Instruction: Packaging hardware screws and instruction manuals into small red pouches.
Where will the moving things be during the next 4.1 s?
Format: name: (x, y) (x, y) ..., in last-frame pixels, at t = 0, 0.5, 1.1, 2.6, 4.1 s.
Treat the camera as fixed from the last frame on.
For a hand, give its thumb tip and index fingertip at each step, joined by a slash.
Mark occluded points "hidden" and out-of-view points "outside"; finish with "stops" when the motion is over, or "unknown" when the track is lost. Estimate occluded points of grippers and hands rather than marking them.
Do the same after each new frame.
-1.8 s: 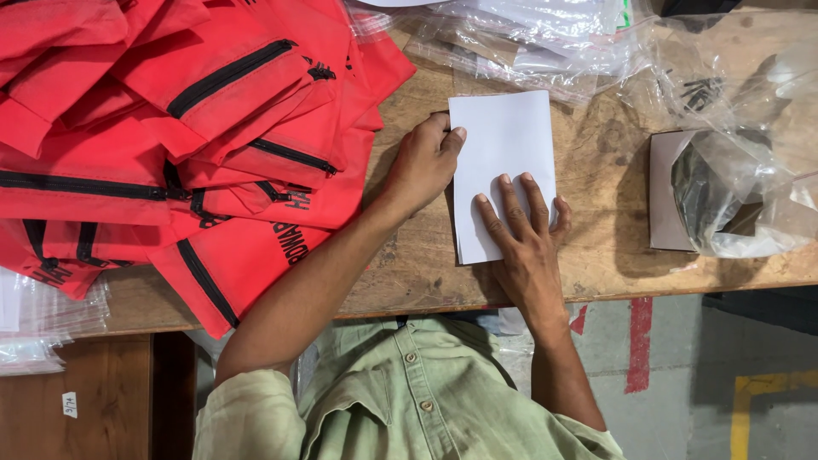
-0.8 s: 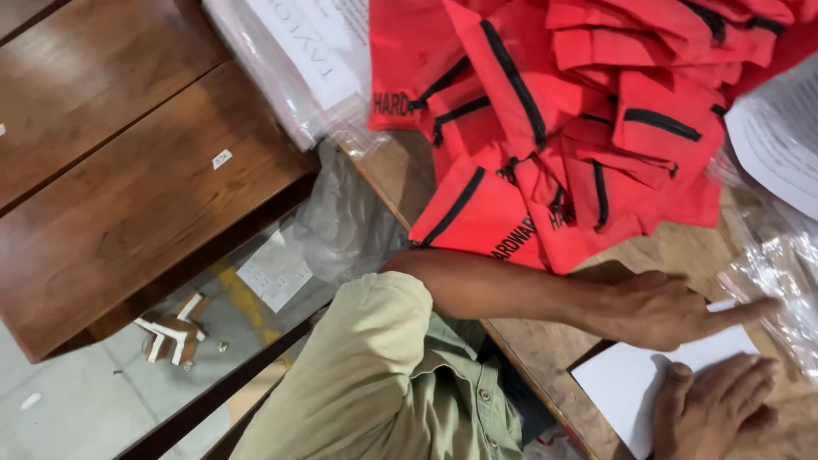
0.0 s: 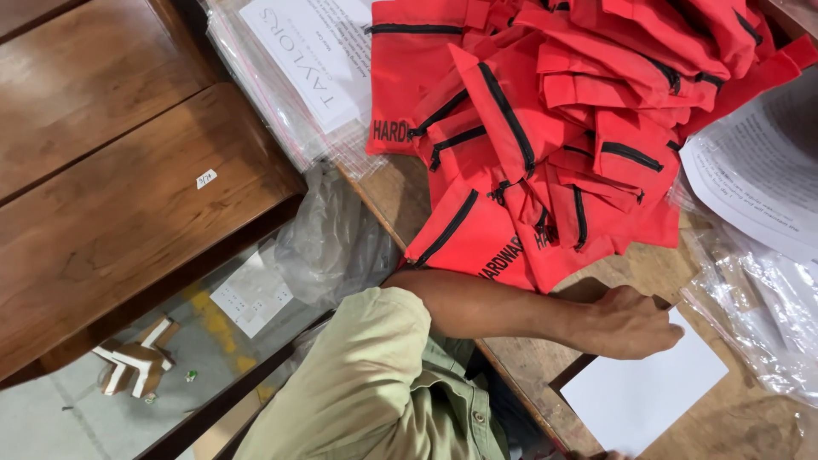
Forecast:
folded white instruction sheet: (643, 383) (696, 408) (643, 378) (627, 381) (629, 380)
left hand: (654, 335)/(652, 330) (720, 364)/(786, 365) (595, 401)/(663, 358) (592, 359)/(647, 331) (613, 419)/(658, 412)

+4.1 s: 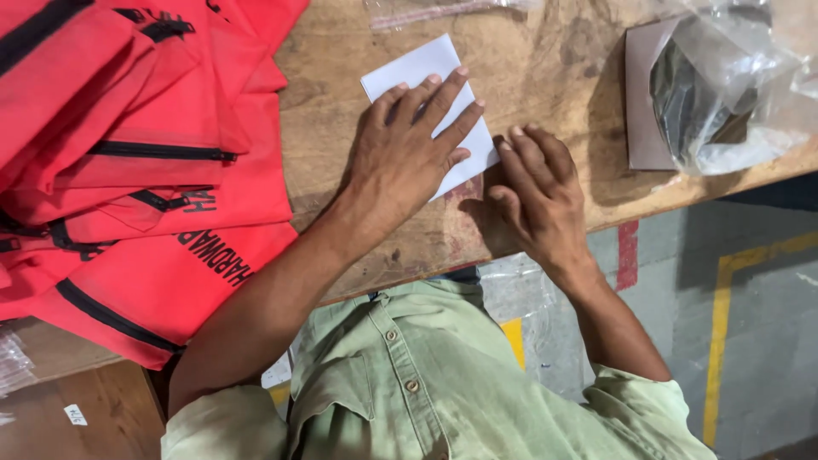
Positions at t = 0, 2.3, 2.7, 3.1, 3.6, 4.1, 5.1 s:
folded white instruction sheet: (431, 115) (452, 129) (450, 126) (490, 252) (485, 193) (487, 171) (466, 139)
red HARDWARE zipper pouch: hidden hidden hidden (409, 9) (372, 53) (376, 53) (382, 72)
left hand: (467, 156)/(476, 101) (411, 111)/(412, 100) (419, 100)/(411, 96) (457, 203)/(472, 200) (447, 152)/(452, 127) (408, 117)/(403, 110) (421, 143)/(416, 133)

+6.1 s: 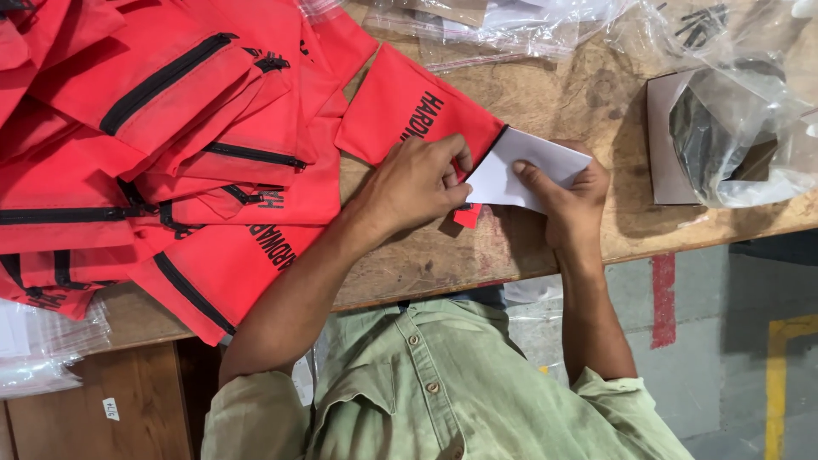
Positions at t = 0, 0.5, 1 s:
left hand: (465, 187)/(459, 168) (477, 170)/(461, 159) (492, 155)/(488, 140)
right hand: (517, 166)/(536, 147) (513, 171)/(514, 160) (519, 188)/(521, 160)

